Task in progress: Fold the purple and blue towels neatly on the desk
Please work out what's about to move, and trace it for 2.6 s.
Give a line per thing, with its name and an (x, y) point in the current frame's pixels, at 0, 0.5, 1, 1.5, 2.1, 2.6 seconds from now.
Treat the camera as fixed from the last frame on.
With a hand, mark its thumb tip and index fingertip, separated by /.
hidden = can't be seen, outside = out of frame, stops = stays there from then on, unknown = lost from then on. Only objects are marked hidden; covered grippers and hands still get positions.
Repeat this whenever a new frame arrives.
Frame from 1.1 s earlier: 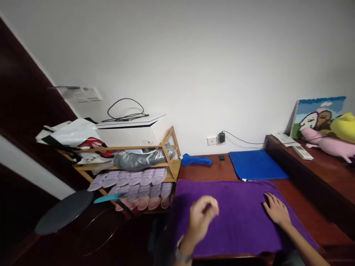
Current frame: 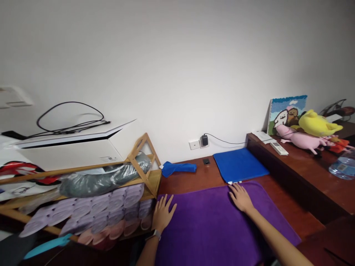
left hand: (174, 204)/(172, 195) (174, 204)/(171, 194) (168, 205)/(165, 196) (173, 203)/(172, 196) (305, 252)/(309, 248) unknown
right hand: (232, 192)/(230, 186) (249, 189)/(248, 181) (256, 189)/(255, 181) (255, 186)/(256, 179) (258, 183)/(255, 181) (258, 182)/(257, 182)

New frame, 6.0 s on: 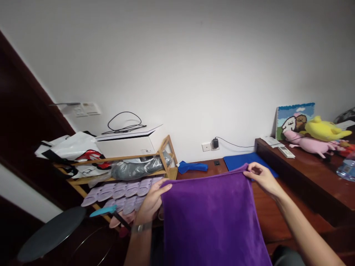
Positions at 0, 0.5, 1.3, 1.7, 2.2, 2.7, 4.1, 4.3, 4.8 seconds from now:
purple towel: (211, 220) (211, 204) (211, 212) stops
left hand: (173, 184)/(171, 179) (194, 215)/(194, 210) (203, 234)/(203, 218) (215, 224)/(216, 212) (209, 221)/(208, 209) (200, 222)/(199, 211) (200, 198)/(200, 190) (205, 193)/(206, 187) (194, 193)/(192, 186)
right hand: (243, 171)/(248, 172) (235, 210)/(232, 205) (231, 232)/(230, 216) (218, 221)/(218, 209) (223, 215)/(223, 204) (225, 215)/(227, 205) (215, 194)/(217, 187) (209, 193)/(209, 186) (222, 188)/(225, 182)

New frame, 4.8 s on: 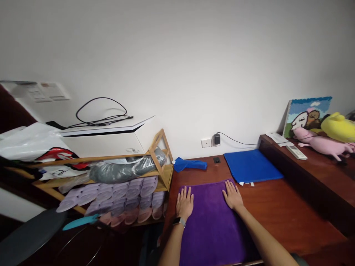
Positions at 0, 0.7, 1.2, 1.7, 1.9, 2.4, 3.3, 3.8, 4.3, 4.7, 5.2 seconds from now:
left hand: (191, 195)/(190, 187) (201, 193)/(202, 186) (195, 194)/(195, 185) (193, 217)/(191, 205) (202, 221)/(202, 208) (192, 226)/(191, 211) (214, 262)/(215, 239) outside/(206, 247) (210, 242)/(211, 225) (207, 241)/(207, 225) (207, 254)/(206, 233)
right hand: (223, 190)/(226, 182) (210, 193)/(210, 184) (223, 190)/(225, 182) (232, 208)/(234, 197) (224, 215)/(226, 201) (234, 219)/(236, 206) (226, 255)/(222, 232) (238, 251)/(238, 228) (223, 237)/(223, 219) (229, 235)/(230, 217) (233, 237)/(234, 219)

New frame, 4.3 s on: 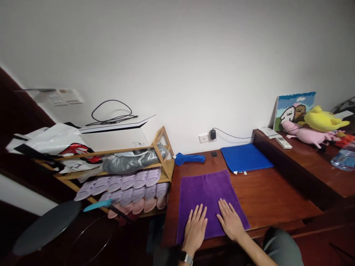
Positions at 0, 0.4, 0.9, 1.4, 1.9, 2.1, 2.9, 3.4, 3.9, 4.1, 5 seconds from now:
left hand: (206, 218)/(207, 206) (204, 218)/(203, 205) (203, 227)/(203, 211) (205, 235)/(206, 219) (208, 236)/(209, 219) (201, 235)/(202, 219) (200, 219)/(200, 205) (211, 207)/(210, 196) (198, 204)/(195, 194) (208, 201)/(204, 191) (198, 196)/(193, 188)
right hand: (217, 214)/(218, 201) (222, 213)/(223, 199) (226, 215)/(227, 201) (218, 223)/(217, 207) (217, 222)/(216, 206) (217, 224)/(217, 207) (224, 214)/(226, 201) (210, 207)/(209, 196) (218, 201)/(221, 189) (208, 202)/(211, 191) (217, 194)/(222, 185)

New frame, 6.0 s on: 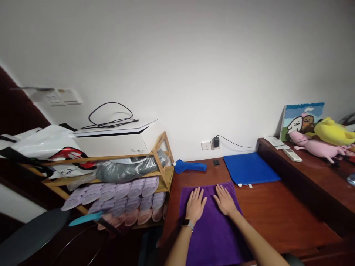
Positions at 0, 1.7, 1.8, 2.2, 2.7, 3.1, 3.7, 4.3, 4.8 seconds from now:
purple towel: (212, 222) (227, 238) (251, 235) (259, 177) (253, 157) (253, 169) stops
blue towel: (189, 166) (189, 166) (189, 166) (189, 166) (189, 166) (189, 166) (188, 167) (184, 157) (214, 191)
right hand: (214, 196)/(216, 187) (314, 247)/(297, 228) (332, 228)/(316, 212) (297, 146)/(292, 147) (286, 162)/(280, 160) (263, 207)/(258, 205) (202, 171)/(200, 169) (185, 139)/(183, 138) (229, 122)/(223, 120)

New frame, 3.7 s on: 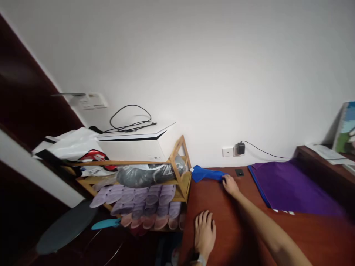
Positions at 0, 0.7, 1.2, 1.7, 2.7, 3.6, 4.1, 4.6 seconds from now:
blue towel: (208, 174) (209, 170) (264, 241) outside outside (260, 235) (256, 253) outside
left hand: (210, 222)/(213, 213) (211, 222)/(211, 212) (216, 228)/(214, 210) outside outside (191, 252)/(193, 256) outside outside
right hand: (224, 181)/(222, 178) (210, 147)/(207, 145) (319, 133)/(295, 128) outside outside outside outside outside

